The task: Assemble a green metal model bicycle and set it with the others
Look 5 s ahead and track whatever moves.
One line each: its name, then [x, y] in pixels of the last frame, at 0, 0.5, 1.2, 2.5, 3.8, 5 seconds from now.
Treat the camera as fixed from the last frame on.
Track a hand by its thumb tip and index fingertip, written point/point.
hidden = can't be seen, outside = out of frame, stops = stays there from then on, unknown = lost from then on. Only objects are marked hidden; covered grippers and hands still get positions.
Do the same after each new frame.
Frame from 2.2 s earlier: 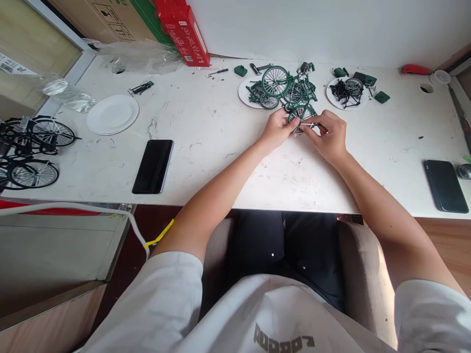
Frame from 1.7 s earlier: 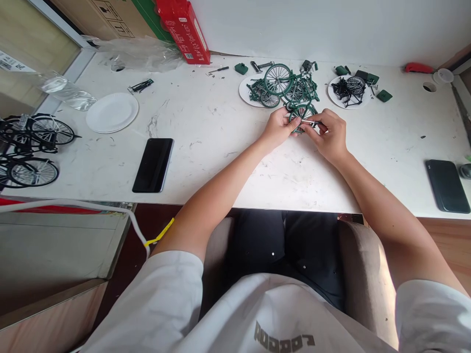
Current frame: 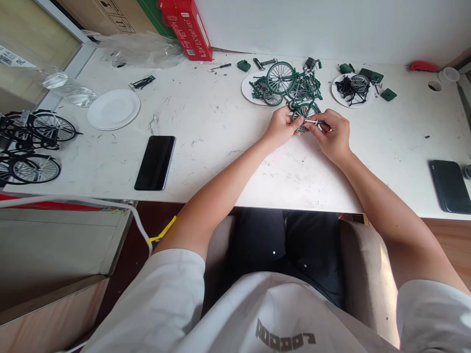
green model bicycle: [295, 92] [294, 92] [292, 92] [297, 90] [281, 84] [285, 85]
small screwdriver: [316, 123] [318, 123] [329, 114] [316, 124] [334, 137] [320, 134]
left hand: [310, 114]/[304, 111] [310, 114]/[305, 109] [308, 109]/[303, 105] [316, 109]/[306, 109] [302, 108]/[294, 102] [303, 116]/[294, 105]
right hand: [305, 124]/[307, 124] [305, 123]/[309, 124] [316, 116]/[315, 119] [306, 123]/[305, 120] [317, 151]/[322, 147] [314, 140]/[314, 140]

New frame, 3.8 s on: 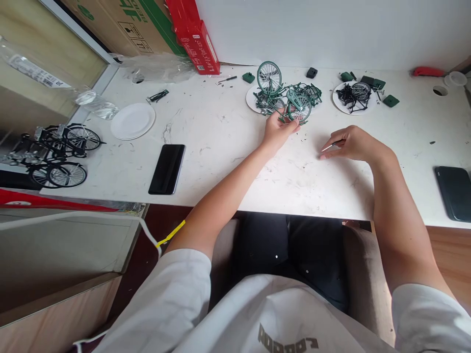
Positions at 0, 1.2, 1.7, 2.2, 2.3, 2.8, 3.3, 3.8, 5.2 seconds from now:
green model bicycle: [282, 95] [286, 96] [295, 101] stops
small screwdriver: [333, 144] [321, 141] [333, 116] [328, 120] [328, 119] [329, 120] [330, 121] [328, 123] [327, 125]
left hand: [303, 117]/[294, 111] [303, 124]/[294, 114] [316, 129]/[302, 119] [317, 131]/[303, 121] [317, 131]/[303, 120] [317, 130]/[304, 120] [321, 133]/[306, 118] [320, 133]/[305, 118] [321, 130]/[306, 115]
right hand: [316, 158]/[322, 154] [315, 146]/[314, 147] [324, 116]/[324, 127] [319, 119]/[320, 130] [319, 120]/[320, 130] [319, 120]/[320, 130] [319, 120]/[318, 128] [316, 122]/[316, 128] [312, 123]/[315, 130]

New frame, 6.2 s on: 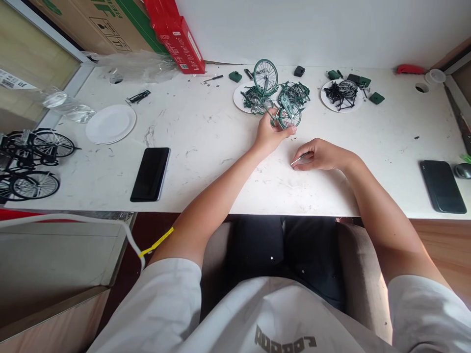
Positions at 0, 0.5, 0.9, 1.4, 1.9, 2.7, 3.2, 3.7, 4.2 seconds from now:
green model bicycle: [276, 97] [278, 97] [286, 99] [288, 100] [290, 101] stops
small screwdriver: [302, 158] [306, 135] [317, 124] [317, 126] stops
left hand: [298, 128]/[283, 115] [299, 129]/[283, 114] [305, 138]/[293, 120] [306, 139]/[293, 121] [302, 142]/[295, 121] [302, 140]/[294, 124] [300, 141]/[295, 124] stops
right hand: [295, 171]/[293, 168] [294, 143]/[297, 143] [303, 125]/[306, 128] [300, 127]/[305, 127] [300, 128]/[305, 128] [300, 133]/[305, 130] [300, 136]/[305, 131] stops

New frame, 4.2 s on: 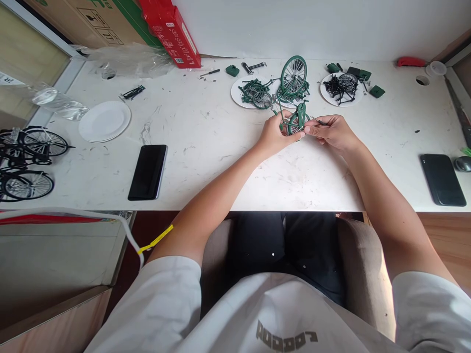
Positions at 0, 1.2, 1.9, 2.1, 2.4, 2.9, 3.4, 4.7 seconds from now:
green model bicycle: [291, 96] [289, 96] [290, 97] [290, 96] [290, 96] [290, 95] [288, 95] [279, 92]
small screwdriver: [319, 123] [319, 122] [317, 122] [317, 122] [316, 123] [315, 123] [314, 120] [310, 120]
left hand: [302, 135]/[295, 122] [303, 134]/[294, 121] [302, 133]/[293, 122] [302, 132]/[293, 121] [302, 131]/[292, 120] [303, 129]/[293, 119] [302, 127]/[291, 120] [293, 121]/[284, 116]
right hand: [299, 132]/[305, 126] [298, 130]/[304, 126] [296, 131]/[304, 128] [296, 129]/[305, 129] [295, 130]/[304, 128] [294, 130]/[303, 129] [302, 123]/[302, 125] [301, 119]/[306, 122]

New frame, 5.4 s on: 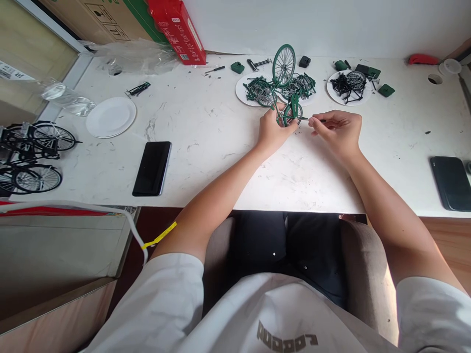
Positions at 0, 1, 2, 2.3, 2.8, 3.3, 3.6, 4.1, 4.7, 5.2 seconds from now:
green model bicycle: [284, 90] [285, 90] [285, 91] [283, 90] [283, 91] [285, 91] [286, 91] [298, 96] [297, 94] [299, 97]
small screwdriver: [316, 120] [316, 120] [316, 119] [316, 119] [316, 120] [318, 120] [328, 109] [335, 107] stops
left hand: [298, 120]/[289, 114] [301, 123]/[290, 114] [299, 125]/[289, 114] [299, 124]/[289, 113] [298, 125]/[289, 114] [301, 126]/[291, 115] [302, 126]/[291, 116] [308, 137]/[300, 122] [309, 134]/[300, 113] [308, 137]/[299, 117]
right hand: [307, 119]/[311, 121] [305, 120]/[310, 121] [307, 119]/[310, 119] [308, 120]/[310, 120] [306, 119]/[307, 124] [310, 115]/[314, 128] [331, 106]/[315, 116] [309, 125]/[315, 115] [315, 120]/[317, 120] [313, 122]/[314, 117]

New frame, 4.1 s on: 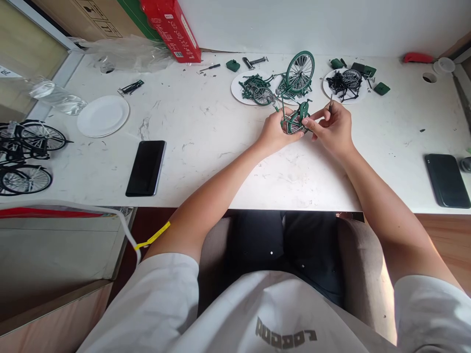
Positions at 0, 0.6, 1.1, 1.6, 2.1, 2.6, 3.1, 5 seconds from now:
green model bicycle: [294, 94] [293, 92] [295, 96] [295, 95] [294, 92] [296, 93] [299, 95] [290, 81]
left hand: [304, 136]/[296, 120] [306, 132]/[297, 112] [304, 136]/[295, 116] [302, 137]/[297, 114] [302, 132]/[295, 109] [303, 136]/[296, 115] [303, 139]/[298, 117] [300, 121]/[291, 103]
right hand: [305, 123]/[311, 114] [310, 117]/[313, 118] [309, 120]/[310, 115] [310, 121]/[313, 116] [320, 107]/[321, 110] [304, 118]/[311, 118] [303, 116]/[311, 117] unknown

